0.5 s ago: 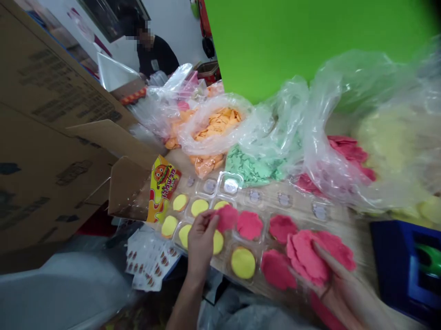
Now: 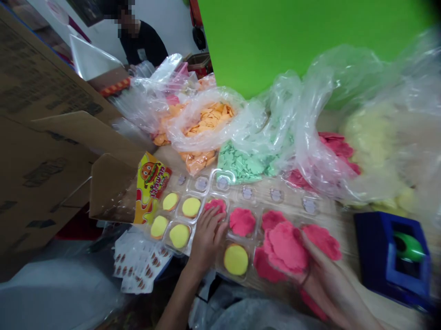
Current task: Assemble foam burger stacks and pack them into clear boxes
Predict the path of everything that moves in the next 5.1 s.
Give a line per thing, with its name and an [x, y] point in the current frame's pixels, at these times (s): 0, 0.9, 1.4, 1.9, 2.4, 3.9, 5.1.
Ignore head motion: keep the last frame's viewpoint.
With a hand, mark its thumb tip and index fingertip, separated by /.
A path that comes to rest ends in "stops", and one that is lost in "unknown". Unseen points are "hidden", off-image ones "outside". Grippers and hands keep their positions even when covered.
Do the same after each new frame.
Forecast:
stack of pink foam slices: [285, 248] [269, 247] [257, 249] [279, 247] [279, 246] hidden hidden
pink foam slice: hidden [196, 228] [206, 235] [207, 239] stops
left hand: [224, 225]/[227, 218] [195, 237]/[194, 228] [218, 253]/[218, 238] [227, 271]/[233, 267] [241, 281]/[245, 272] [197, 219]/[197, 208] [190, 214]/[193, 208]
right hand: [297, 234]/[288, 227] [265, 241]/[264, 223] [270, 236]/[260, 225] [283, 232]/[280, 229] [285, 229]/[278, 222] [386, 154]/[348, 163] [385, 125]/[379, 122]

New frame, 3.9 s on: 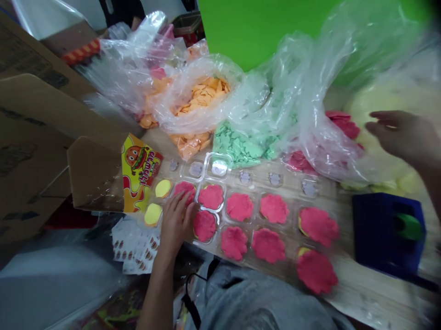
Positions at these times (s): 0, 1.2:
left hand: [193, 206]/[193, 195] [185, 201]/[188, 194]
right hand: [400, 133]/[357, 144] [408, 98]/[399, 95]

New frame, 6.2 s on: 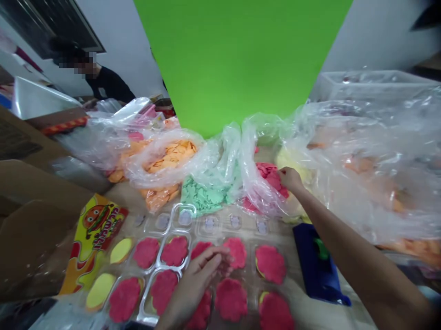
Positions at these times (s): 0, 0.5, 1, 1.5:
pink foam slice: [276, 179] [265, 197] [114, 248] [114, 245]
left hand: [222, 255]/[228, 254] [253, 207]/[254, 195] [107, 236]/[113, 233] [127, 231]/[125, 229]
right hand: [275, 168]/[276, 166] [272, 184]/[266, 179] unknown

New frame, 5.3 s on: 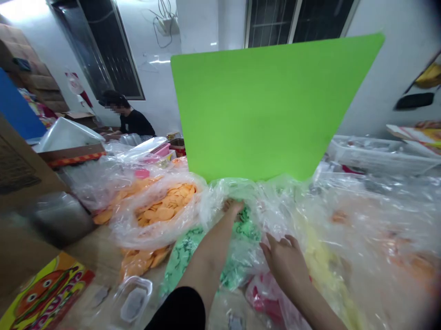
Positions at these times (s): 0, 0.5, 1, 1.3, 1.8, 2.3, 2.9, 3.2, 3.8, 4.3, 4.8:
stack of green foam lettuce pieces: hidden hidden hidden [230, 212] [269, 277] outside outside outside outside outside outside
right hand: [265, 241]/[267, 238] [266, 243]/[265, 235] [266, 246]/[263, 238] [268, 220]/[259, 211] [284, 248]/[264, 248] outside outside outside outside outside outside

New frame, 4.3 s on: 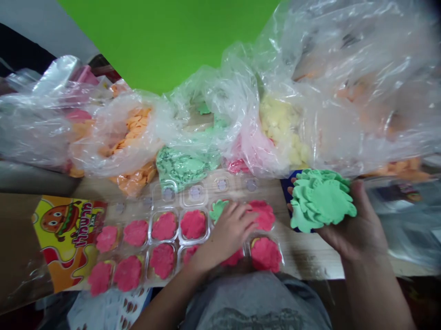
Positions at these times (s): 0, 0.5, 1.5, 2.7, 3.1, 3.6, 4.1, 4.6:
stack of green foam lettuce pieces: [320, 200] [328, 202] [288, 211] [365, 202] [370, 220] [314, 254] [261, 272] [278, 249]
green foam lettuce piece: hidden hidden hidden [271, 208] [262, 215] stops
green foam lettuce piece: hidden hidden hidden hidden [268, 234] [267, 259] hidden hidden
left hand: [255, 225]/[258, 217] [267, 234]/[274, 225] [271, 208]/[271, 199] [265, 195]/[265, 190] [265, 249]/[274, 243] [263, 277]/[271, 265] [260, 268]/[249, 237] [219, 247]/[214, 235]
right hand: [358, 178]/[315, 173] [368, 182]/[325, 175] [312, 187]/[285, 184] [439, 187]/[357, 170] outside/[359, 186] [359, 236]/[312, 219] [287, 246]/[259, 234] [301, 229]/[274, 221]

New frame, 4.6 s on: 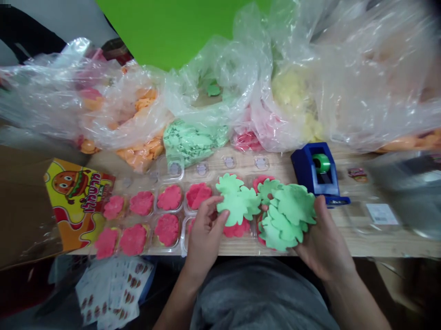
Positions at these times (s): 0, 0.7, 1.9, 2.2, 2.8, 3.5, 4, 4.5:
stack of green foam lettuce pieces: [288, 215] [305, 213] [283, 214] [271, 217] [239, 228] [258, 215] [222, 231] [205, 248]
green foam lettuce piece: [239, 205] [247, 209] [235, 224] [235, 224] [235, 224] [235, 224] hidden hidden
green foam lettuce piece: hidden hidden [199, 194] [188, 192] [194, 195] stops
green foam lettuce piece: hidden hidden hidden hidden hidden [199, 230] [188, 238] hidden
left hand: [225, 211]/[220, 200] [246, 199]/[243, 189] [194, 204]/[200, 197] [185, 202]/[187, 192] [213, 216]/[215, 196] [196, 247]/[204, 240] [194, 238]/[194, 217] [206, 225]/[204, 206]
right hand: [315, 194]/[284, 188] [340, 192]/[303, 186] [314, 191]/[283, 187] [297, 197]/[266, 194] [265, 193]/[231, 195] [279, 187]/[251, 191] [245, 194]/[218, 193] [218, 206]/[200, 205]

